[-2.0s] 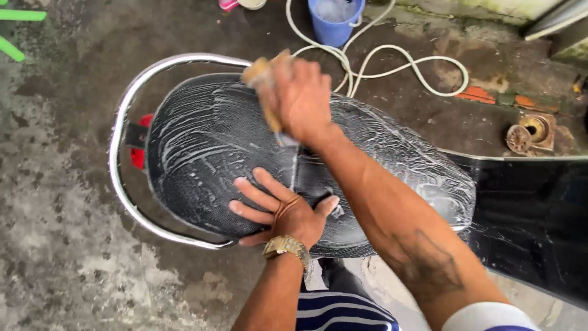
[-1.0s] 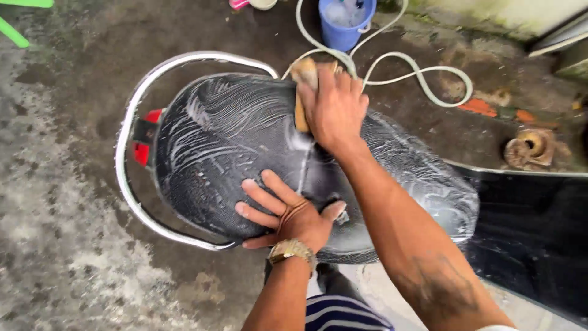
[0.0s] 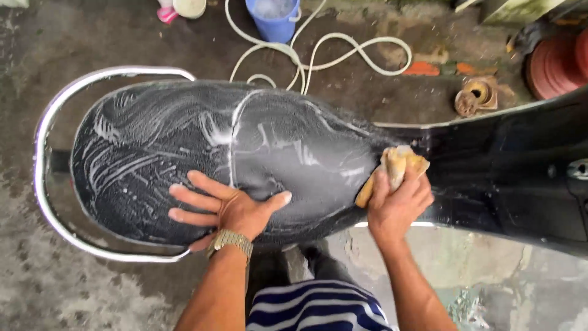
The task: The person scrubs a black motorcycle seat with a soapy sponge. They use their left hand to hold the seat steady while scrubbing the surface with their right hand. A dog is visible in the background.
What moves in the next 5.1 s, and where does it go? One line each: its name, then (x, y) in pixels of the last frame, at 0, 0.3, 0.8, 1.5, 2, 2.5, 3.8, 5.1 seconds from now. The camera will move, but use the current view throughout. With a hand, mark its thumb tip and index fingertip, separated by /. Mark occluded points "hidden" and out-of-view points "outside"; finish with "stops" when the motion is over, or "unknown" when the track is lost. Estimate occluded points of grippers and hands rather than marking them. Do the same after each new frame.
yellow soapy sponge cloth: (393, 171) (366, 205) (390, 215) (390, 178) (400, 136) (333, 133) (315, 134) (102, 109)
left hand: (291, 195)/(187, 179) (294, 199)/(186, 180) (294, 202)/(186, 181) (287, 194)/(185, 177) (286, 193)/(184, 176) (288, 191)/(185, 178) (274, 189)/(185, 179) (132, 111)/(108, 91)
right hand: (386, 170)/(413, 168) (356, 204)/(389, 194) (390, 215)/(385, 216) (377, 191)/(395, 177) (386, 143)/(404, 138) (327, 139)/(344, 125) (312, 145)/(326, 128) (283, 155)/(329, 131)

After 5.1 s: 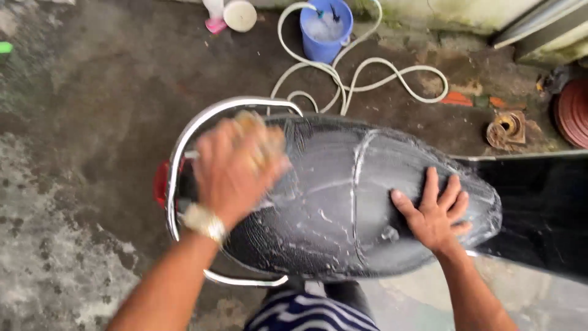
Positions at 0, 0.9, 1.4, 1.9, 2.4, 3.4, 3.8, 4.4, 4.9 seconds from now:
yellow soapy sponge cloth: (254, 140) (254, 120) (301, 99) (232, 136) (222, 188) (253, 161) (337, 133) (376, 167) (407, 132)
left hand: (282, 144)/(259, 123) (288, 126)/(269, 113) (343, 126)/(326, 96) (260, 139)/(239, 131) (246, 192)/(227, 190) (276, 175)/(265, 158) (348, 152)/(347, 140) (341, 178)/(315, 139) (381, 219)/(320, 169)
right hand: (394, 190)/(432, 169) (392, 191)/(433, 168) (393, 189)/(431, 170) (393, 189)/(431, 170) (395, 190)/(433, 170) (402, 190)/(432, 173) (399, 189)/(430, 173) (367, 198)/(385, 139) (398, 121)/(424, 111)

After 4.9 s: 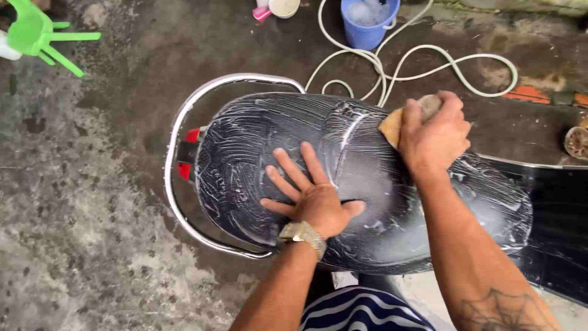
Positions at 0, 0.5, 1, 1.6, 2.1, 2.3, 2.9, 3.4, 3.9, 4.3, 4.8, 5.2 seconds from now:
yellow soapy sponge cloth: (409, 118) (269, 95) (425, 130) (498, 166) (516, 180) (521, 182) (468, 223) (459, 147) (371, 128) (333, 104) (271, 101) (228, 127)
left hand: (357, 205)/(296, 145) (349, 206)/(294, 150) (366, 205)/(295, 145) (367, 203)/(293, 141) (367, 206)/(292, 142) (369, 205)/(291, 141) (370, 204)/(292, 142) (365, 205)/(292, 142) (370, 207)/(295, 143) (368, 206)/(294, 144) (369, 205)/(299, 147) (358, 185)/(305, 154)
right hand: (400, 105)/(430, 94) (263, 79)/(283, 53) (429, 117)/(464, 110) (499, 156)/(533, 151) (525, 175)/(557, 174) (532, 175)/(564, 174) (485, 206)/(514, 197) (463, 141)/(488, 128) (381, 110)/(394, 95) (332, 85)/(344, 64) (261, 86)/(267, 61) (208, 107)/(206, 80)

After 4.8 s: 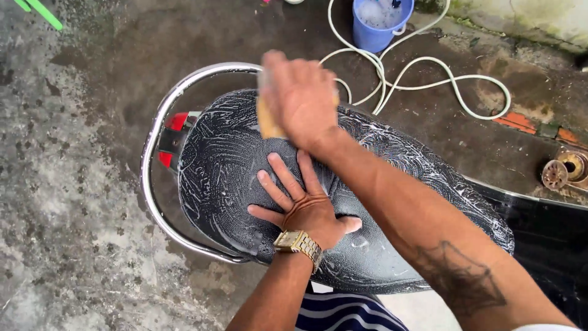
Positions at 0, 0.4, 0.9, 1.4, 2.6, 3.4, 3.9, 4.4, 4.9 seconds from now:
yellow soapy sponge cloth: (274, 107) (223, 128) (317, 98) (397, 130) (484, 231) (397, 272) (477, 219) (394, 210) (427, 166)
left hand: (362, 230)/(296, 159) (352, 205)/(301, 164) (359, 229)/(296, 156) (362, 228)/(295, 154) (363, 227)/(291, 151) (360, 229)/(291, 152) (360, 228)/(292, 151) (340, 191)/(294, 151) (335, 193)/(291, 152)
right hand: (265, 89)/(275, 63) (203, 103)/(204, 73) (315, 81)/(331, 63) (404, 115)/(423, 104) (491, 230)/(524, 222) (394, 276)/(407, 255) (469, 219)/(507, 212) (397, 199)/(422, 175) (424, 166)/(459, 148)

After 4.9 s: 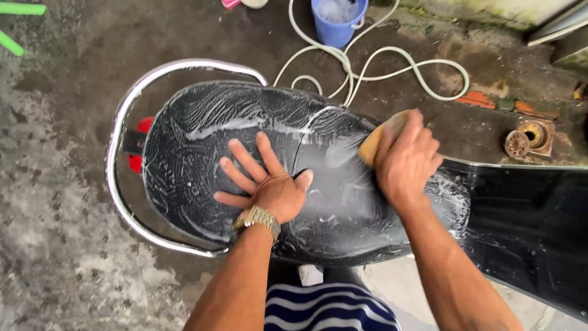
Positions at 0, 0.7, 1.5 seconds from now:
yellow soapy sponge cloth: (384, 138) (414, 177) (345, 190)
left hand: (301, 172)/(254, 138) (305, 173)/(253, 138) (344, 220)/(334, 172)
right hand: (382, 138)/(409, 117) (417, 180)/(435, 171) (349, 246)/(384, 168)

